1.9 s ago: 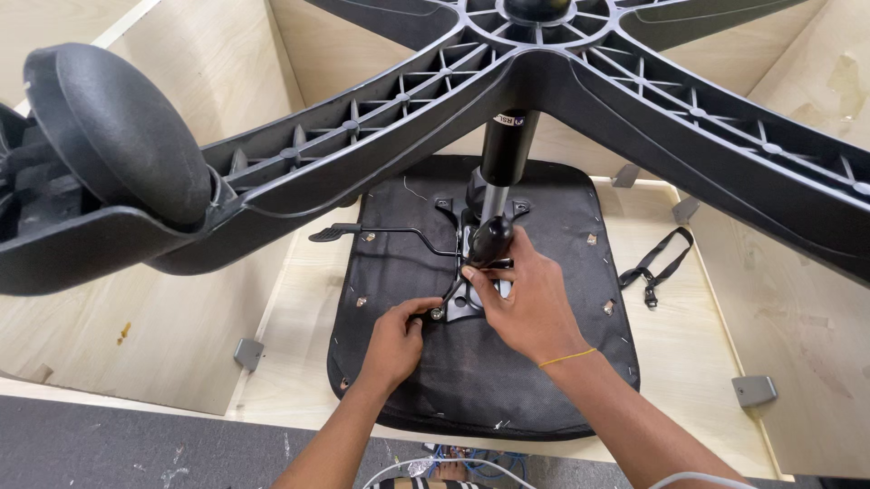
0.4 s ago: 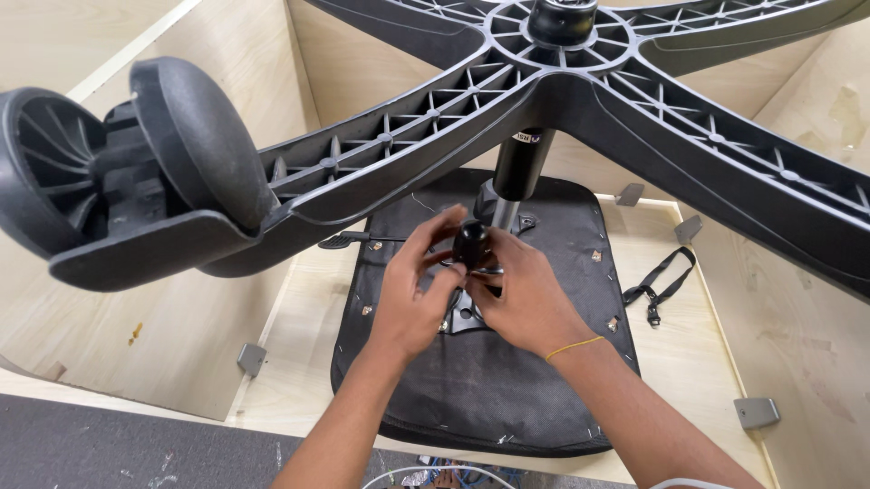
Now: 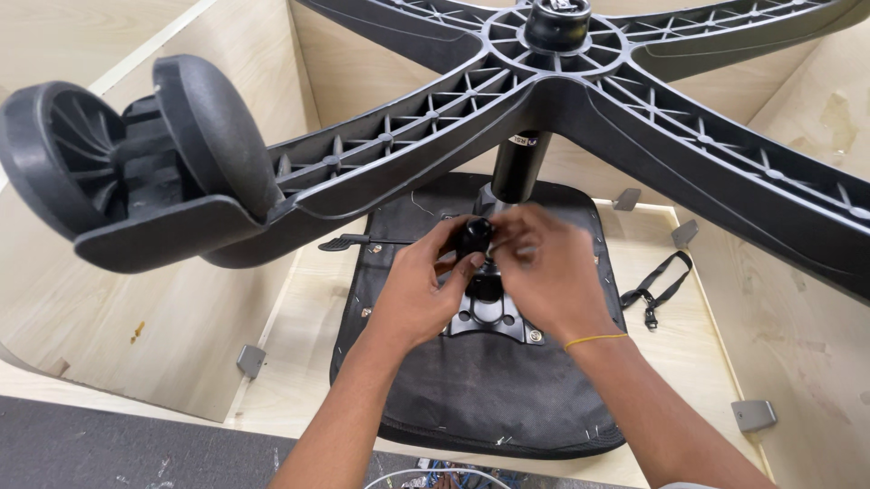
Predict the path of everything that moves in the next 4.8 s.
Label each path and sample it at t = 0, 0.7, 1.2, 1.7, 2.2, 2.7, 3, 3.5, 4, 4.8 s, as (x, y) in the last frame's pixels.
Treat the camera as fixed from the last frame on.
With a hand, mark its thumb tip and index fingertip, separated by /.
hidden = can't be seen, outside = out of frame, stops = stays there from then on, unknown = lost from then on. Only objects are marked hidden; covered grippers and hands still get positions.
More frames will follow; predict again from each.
black-handled screwdriver: (472, 249) (450, 254) (448, 251) (450, 250) (449, 248) (443, 251) (443, 255) stops
left hand: (480, 255)/(474, 220) (457, 264)/(462, 221) (459, 260)/(461, 228) (464, 260)/(460, 228) (461, 258)/(448, 227) (450, 270)/(444, 234) (452, 270)/(442, 241) (456, 265)/(435, 236) (450, 259)/(436, 234) (446, 264)/(433, 215)
right hand: (500, 244)/(492, 224) (446, 233)/(454, 215) (447, 230)/(457, 210) (449, 230)/(457, 211) (450, 233)/(445, 210) (441, 233)/(438, 214) (430, 243)/(434, 214) (437, 242)/(441, 213) (430, 239)/(434, 207) (441, 244)/(436, 210)

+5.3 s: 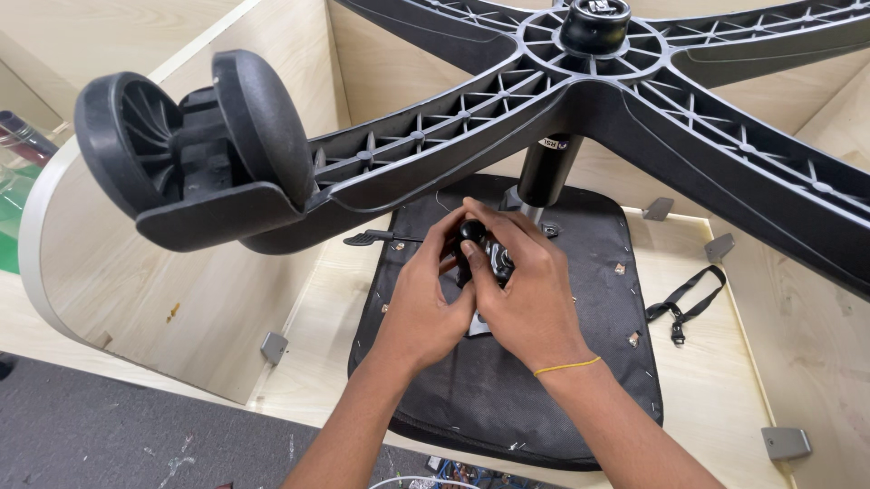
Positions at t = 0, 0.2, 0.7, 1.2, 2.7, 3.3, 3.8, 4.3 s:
black-handled screwdriver: (464, 261) (462, 256) (461, 262) (464, 259) (463, 254) (461, 259) (446, 265) (456, 255)
left hand: (481, 266)/(466, 206) (470, 261)/(463, 206) (483, 261)/(459, 198) (475, 265)/(461, 223) (475, 262)/(457, 211) (476, 268)/(469, 222) (485, 266)/(456, 247) (466, 268)/(468, 208)
right hand: (468, 247)/(469, 204) (470, 246)/(463, 206) (461, 247)/(454, 209) (461, 246)/(461, 210) (470, 240)/(467, 213) (471, 248)/(456, 215) (448, 256)/(445, 224) (469, 246)/(455, 207)

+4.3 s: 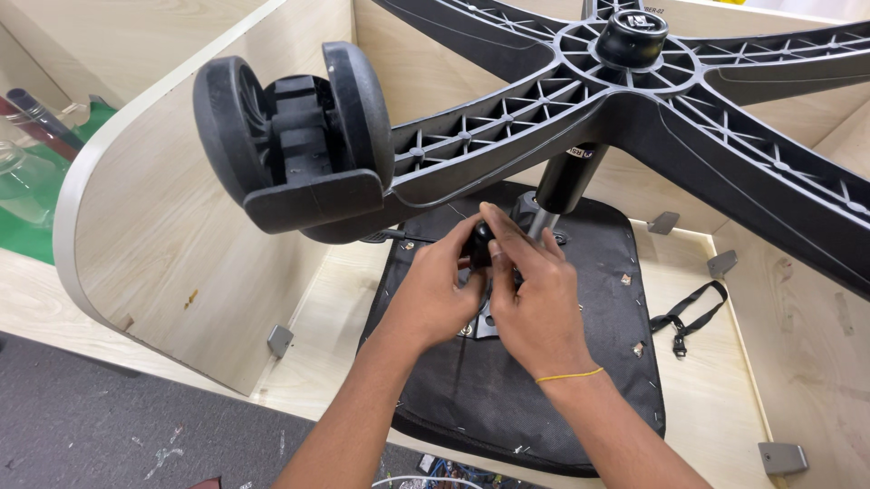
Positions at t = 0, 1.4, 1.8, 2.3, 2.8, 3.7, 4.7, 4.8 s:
black-handled screwdriver: (478, 255) (481, 254) (491, 248) (495, 265) (502, 258) (509, 268) (505, 290) (507, 283)
left hand: (486, 268)/(491, 210) (502, 256)/(496, 195) (497, 264)/(498, 187) (513, 270)/(509, 215) (509, 264)/(506, 220) (517, 281)/(508, 223) (523, 300)/(505, 242) (519, 295)/(504, 228)
right hand: (494, 246)/(482, 208) (490, 248)/(494, 203) (506, 245)/(503, 212) (498, 249)/(504, 220) (513, 250)/(515, 214) (524, 259)/(520, 229) (512, 280)/(516, 253) (517, 275)/(520, 243)

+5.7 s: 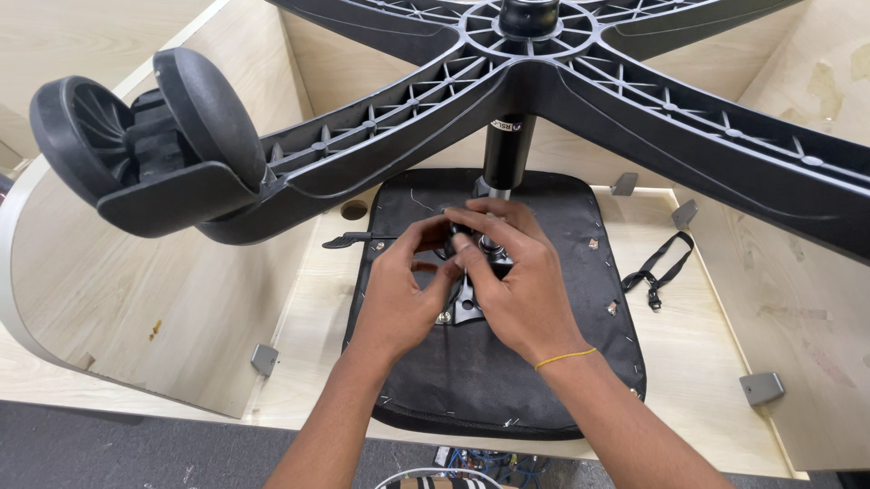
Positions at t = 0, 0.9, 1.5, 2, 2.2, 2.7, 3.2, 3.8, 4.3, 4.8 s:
left hand: (463, 260)/(451, 221) (460, 268)/(451, 222) (464, 267)/(452, 221) (458, 259)/(454, 216) (456, 259)/(448, 225) (459, 260)/(444, 224) (443, 261)/(448, 227) (470, 260)/(456, 232) (475, 262)/(461, 226) (464, 263)/(452, 226)

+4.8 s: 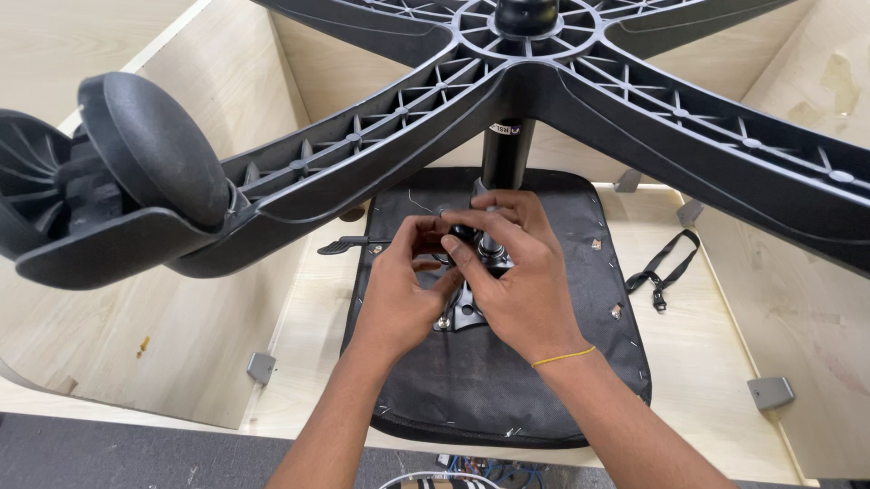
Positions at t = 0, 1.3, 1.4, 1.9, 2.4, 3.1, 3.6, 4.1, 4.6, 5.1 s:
left hand: (461, 271)/(447, 231) (450, 271)/(439, 237) (457, 278)/(440, 242) (460, 266)/(452, 226) (464, 268)/(452, 230) (463, 268)/(440, 236) (470, 267)/(445, 238) (461, 274)/(439, 231) (456, 263)/(447, 220) (461, 257)/(453, 212)
right hand: (449, 244)/(447, 213) (436, 252)/(429, 215) (433, 255)/(433, 221) (462, 242)/(457, 211) (461, 245)/(446, 207) (447, 249)/(446, 214) (460, 243)/(457, 209) (441, 248)/(441, 215) (456, 239)/(451, 206) (454, 238)/(440, 206)

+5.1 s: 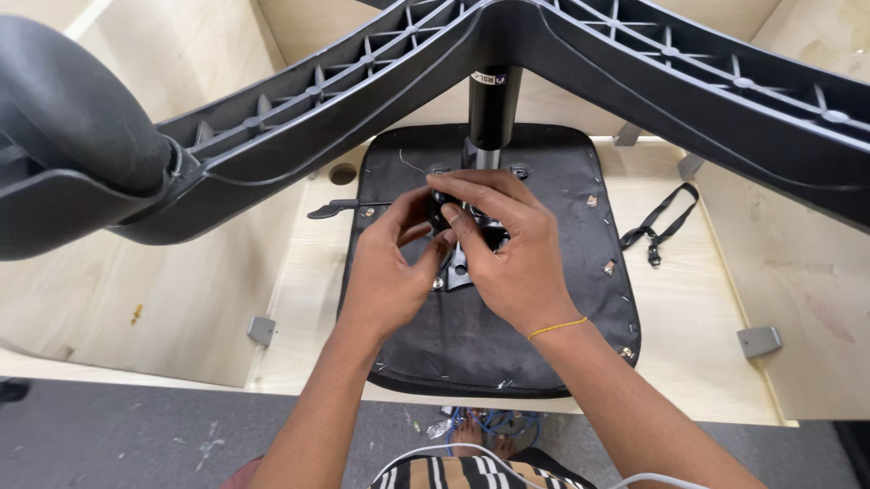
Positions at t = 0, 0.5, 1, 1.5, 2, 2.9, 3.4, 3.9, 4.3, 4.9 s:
black-handled screwdriver: (440, 223) (459, 205) (454, 202) (452, 207) (444, 208) (439, 210) (434, 201) (434, 200) (430, 206) (429, 214)
left hand: (454, 233)/(446, 185) (469, 219)/(458, 178) (464, 216)/(454, 178) (453, 228)/(450, 188) (452, 228)/(439, 192) (452, 235)/(433, 186) (443, 221)/(437, 173) (447, 218)/(436, 177) (436, 225)/(434, 169) (436, 239)/(420, 191)
right hand: (448, 213)/(434, 179) (467, 197)/(459, 163) (462, 191)/(452, 156) (464, 196)/(459, 162) (444, 204)/(440, 165) (435, 199)/(433, 166) (437, 189)/(434, 146) (446, 188)/(428, 158) (441, 197)/(426, 161) (422, 215)/(414, 167)

